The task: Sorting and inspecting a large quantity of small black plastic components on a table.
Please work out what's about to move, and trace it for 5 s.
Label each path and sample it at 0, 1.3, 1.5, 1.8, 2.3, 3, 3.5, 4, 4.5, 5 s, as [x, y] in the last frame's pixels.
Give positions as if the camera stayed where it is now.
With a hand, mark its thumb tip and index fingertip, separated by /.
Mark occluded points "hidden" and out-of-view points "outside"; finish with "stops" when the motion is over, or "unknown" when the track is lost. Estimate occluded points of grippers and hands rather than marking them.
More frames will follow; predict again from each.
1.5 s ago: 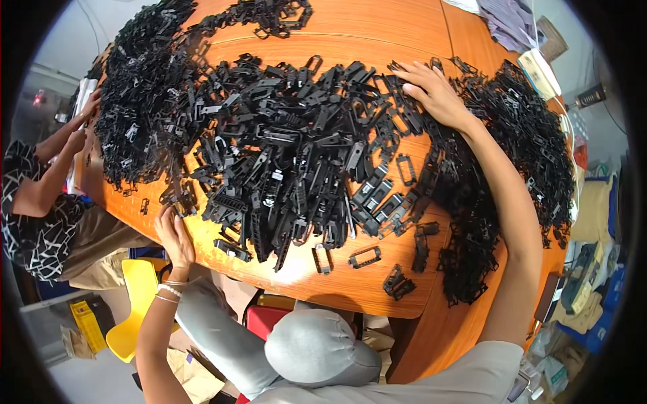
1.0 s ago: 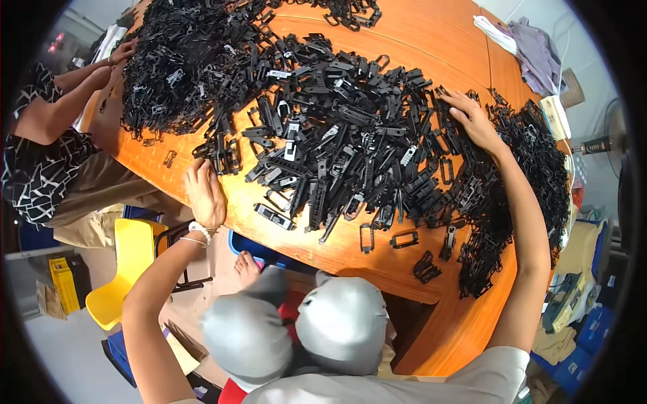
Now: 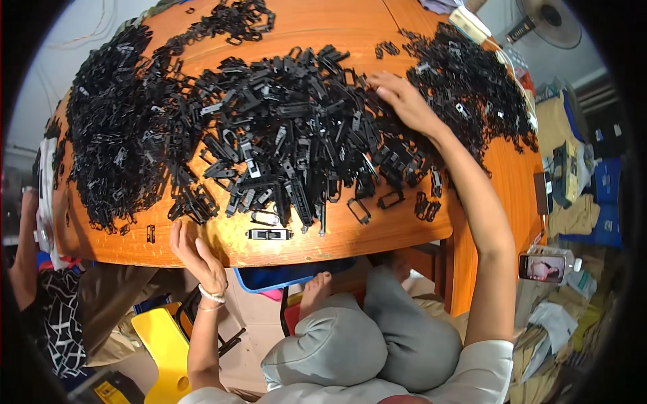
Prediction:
black rectangular plastic buckle frame: [390, 199] [390, 199] [390, 199] [390, 199] [390, 199] [390, 199] [388, 213] [383, 224] [410, 213] [396, 216]
small black plastic clip: hidden hidden hidden hidden hidden [389, 216] [415, 220] [377, 234] hidden hidden
left hand: [196, 238]/[184, 222] [353, 263]/[332, 228] [344, 216]/[345, 194] [361, 104]/[372, 97] [356, 107]/[361, 104] [365, 158]/[368, 155] [377, 226]/[379, 215] [372, 238]/[376, 219] [368, 203]/[372, 196] [369, 178]/[376, 171]
right hand: [379, 91]/[370, 80] [387, 103]/[377, 97] [397, 110]/[387, 106] [417, 122]/[409, 110] [400, 123]/[401, 120] [397, 222]/[398, 216] [419, 232]/[421, 222] [391, 239]/[389, 228] [417, 222]/[413, 215] [405, 224]/[401, 219]

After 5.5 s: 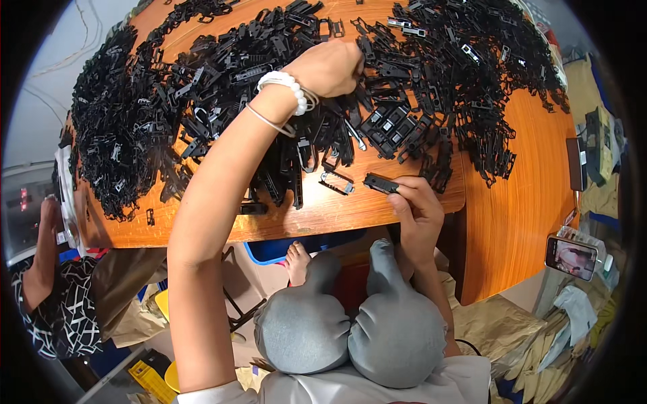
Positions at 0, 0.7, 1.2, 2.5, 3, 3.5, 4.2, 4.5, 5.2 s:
black rectangular plastic buckle frame: [381, 184] [379, 180] [398, 170] [371, 195] [378, 192] [392, 197] [372, 239] hidden hidden
black plastic lever piece: hidden hidden [371, 120] [366, 194] [372, 191] [390, 196] hidden hidden hidden
long black plastic buckle base: hidden hidden hidden hidden [343, 136] [372, 179] [363, 234] hidden hidden
left hand: [345, 75]/[347, 66] [349, 57]/[355, 47] [359, 107]/[356, 94] [384, 112]/[368, 110] [357, 104]/[356, 111] [375, 199]/[376, 181] [360, 238]/[356, 214] [330, 173]/[326, 164] [375, 152]/[372, 134]
right hand: [393, 196]/[394, 188] [391, 196]/[390, 187] [409, 188]/[409, 177] [394, 203]/[388, 194] [397, 199]/[393, 186] [397, 206]/[401, 189] [384, 245]/[378, 227] [360, 251]/[357, 240] [452, 184]/[452, 174]

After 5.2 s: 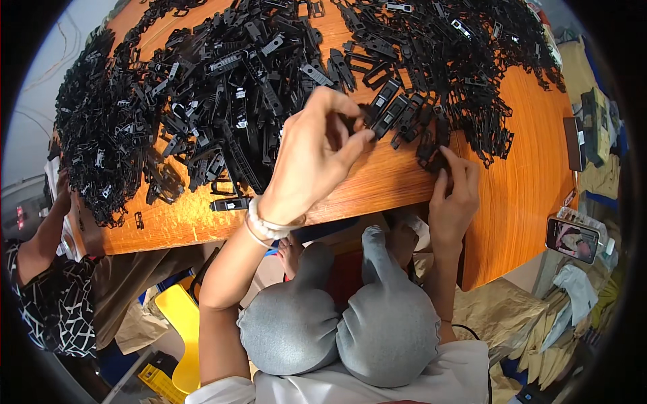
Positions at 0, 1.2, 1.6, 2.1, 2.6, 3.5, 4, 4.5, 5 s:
black rectangular plastic buckle frame: [354, 123] [376, 186] [416, 168] [419, 170] [400, 174] [387, 137] [380, 143] [357, 159] [354, 195]
black plastic lever piece: hidden hidden hidden hidden hidden [359, 132] [371, 140] [350, 157] [348, 196]
long black plastic buckle base: [382, 99] [382, 99] [382, 99] [382, 99] [382, 99] [382, 99] [382, 99] [382, 99] [380, 124]
left hand: [362, 136]/[358, 116] [368, 171]/[378, 163] [358, 100]/[356, 91] [336, 30]/[341, 24] [336, 37]/[335, 30] [354, 150]/[357, 114] [353, 132]/[367, 128] [367, 173]/[367, 166] [384, 104]/[368, 99]
right hand: [447, 166]/[447, 155] [378, 206]/[381, 187] [421, 185]/[426, 171] [430, 178]/[431, 171] [414, 184]/[415, 174] [411, 145]/[408, 133] [404, 149]/[400, 140] [380, 169]/[379, 156] [376, 193]/[371, 180]

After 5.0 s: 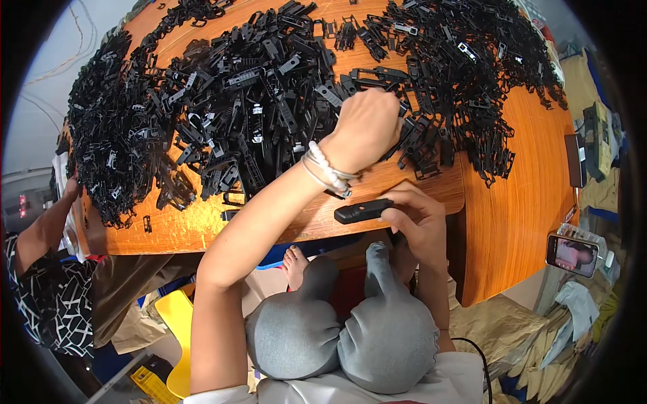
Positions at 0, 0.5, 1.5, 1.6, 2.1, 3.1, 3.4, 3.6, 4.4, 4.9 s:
black rectangular plastic buckle frame: [364, 211] [391, 190] [374, 253] hidden hidden hidden hidden hidden hidden hidden
black plastic lever piece: [359, 212] [386, 189] hidden hidden hidden hidden hidden hidden hidden hidden
long black plastic buckle base: [391, 143] [389, 168] hidden hidden hidden hidden hidden hidden hidden hidden
black rectangular plastic buckle frame: [388, 95] [388, 95] [388, 95] [388, 95] [390, 115] [393, 158] [394, 181] [396, 171] [447, 172] [435, 166]
left hand: [396, 124]/[381, 119] [379, 164]/[386, 157] [343, 170]/[341, 165] [350, 136]/[353, 134] [386, 99]/[381, 98] [391, 158]/[404, 161] [382, 159]/[404, 170] [389, 154]/[400, 154] [402, 86]/[411, 78] [379, 92]/[402, 69]
right hand: [385, 210]/[381, 198] [411, 200]/[412, 184] [381, 255]/[378, 242] [366, 256]/[363, 245] [444, 165]/[443, 159] [426, 172]/[430, 163] [424, 181]/[415, 176] [404, 194]/[404, 177] [453, 187]/[453, 177] [443, 182]/[443, 170]

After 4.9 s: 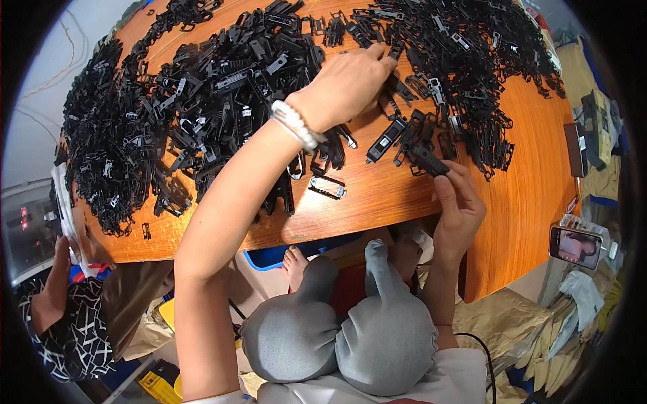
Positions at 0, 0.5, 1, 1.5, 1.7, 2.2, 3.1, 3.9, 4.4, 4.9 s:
black rectangular plastic buckle frame: [429, 162] [436, 156] [409, 147] [395, 172] [433, 157] [408, 178] [386, 205] hidden hidden hidden
black plastic lever piece: hidden [392, 88] [393, 141] [389, 169] [429, 154] [403, 177] [384, 203] hidden hidden hidden
long black plastic buckle base: [386, 139] [386, 139] [386, 139] [386, 139] [384, 142] [379, 148] [366, 202] hidden hidden hidden
black rectangular plastic buckle frame: hidden hidden [386, 103] [386, 103] [386, 103] [386, 103] [386, 103] [395, 109] [386, 135] [393, 189]
small black plastic clip: hidden hidden hidden hidden hidden hidden [423, 167] [427, 186] [432, 177] [404, 188]
left hand: [368, 88]/[390, 63] [380, 94]/[377, 76] [387, 157]/[382, 140] [405, 185]/[399, 185] [405, 132]/[388, 144] [389, 145]/[388, 144] [382, 220]/[389, 195] [382, 106]/[385, 98] [388, 149]/[390, 123] [393, 205]/[406, 185]
right hand: [437, 177]/[437, 165] [448, 170]/[446, 158] [425, 158]/[423, 150] [414, 184]/[412, 169] [451, 171]/[443, 158] [431, 185]/[427, 170] [410, 212]/[410, 187] [418, 181]/[427, 179] [427, 190]/[433, 180] [399, 212]/[404, 194]

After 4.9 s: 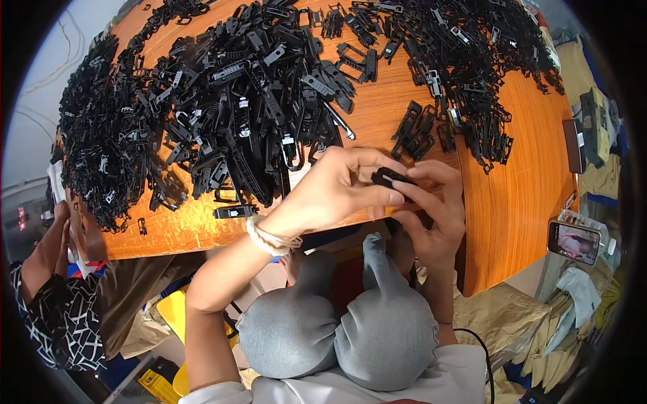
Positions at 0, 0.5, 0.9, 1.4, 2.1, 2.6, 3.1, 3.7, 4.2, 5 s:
black rectangular plastic buckle frame: [392, 180] [405, 179] [394, 178] [418, 170] [416, 168] [393, 167] [393, 172] [392, 183] [383, 174] [372, 192]
black plastic lever piece: [407, 119] [400, 130] [393, 139] [385, 150] [403, 161] [385, 164] [388, 170] [386, 183] [378, 174] [368, 192]
left hand: [392, 197]/[404, 176] [405, 97]/[391, 97] [407, 103]/[392, 88] [409, 149]/[397, 169] [388, 144]/[382, 184] [407, 181]/[402, 179] [373, 59]/[364, 63] [341, 133]/[345, 124] [388, 141]/[372, 147] [360, 176]/[362, 162]
right hand: [397, 204]/[403, 185] [416, 192]/[417, 180] [407, 191]/[409, 179] [437, 172]/[428, 171] [438, 173]/[428, 173] [411, 179]/[414, 171] [411, 179]/[406, 167] [412, 182]/[404, 175] [400, 182]/[401, 167] [390, 197]/[391, 182]

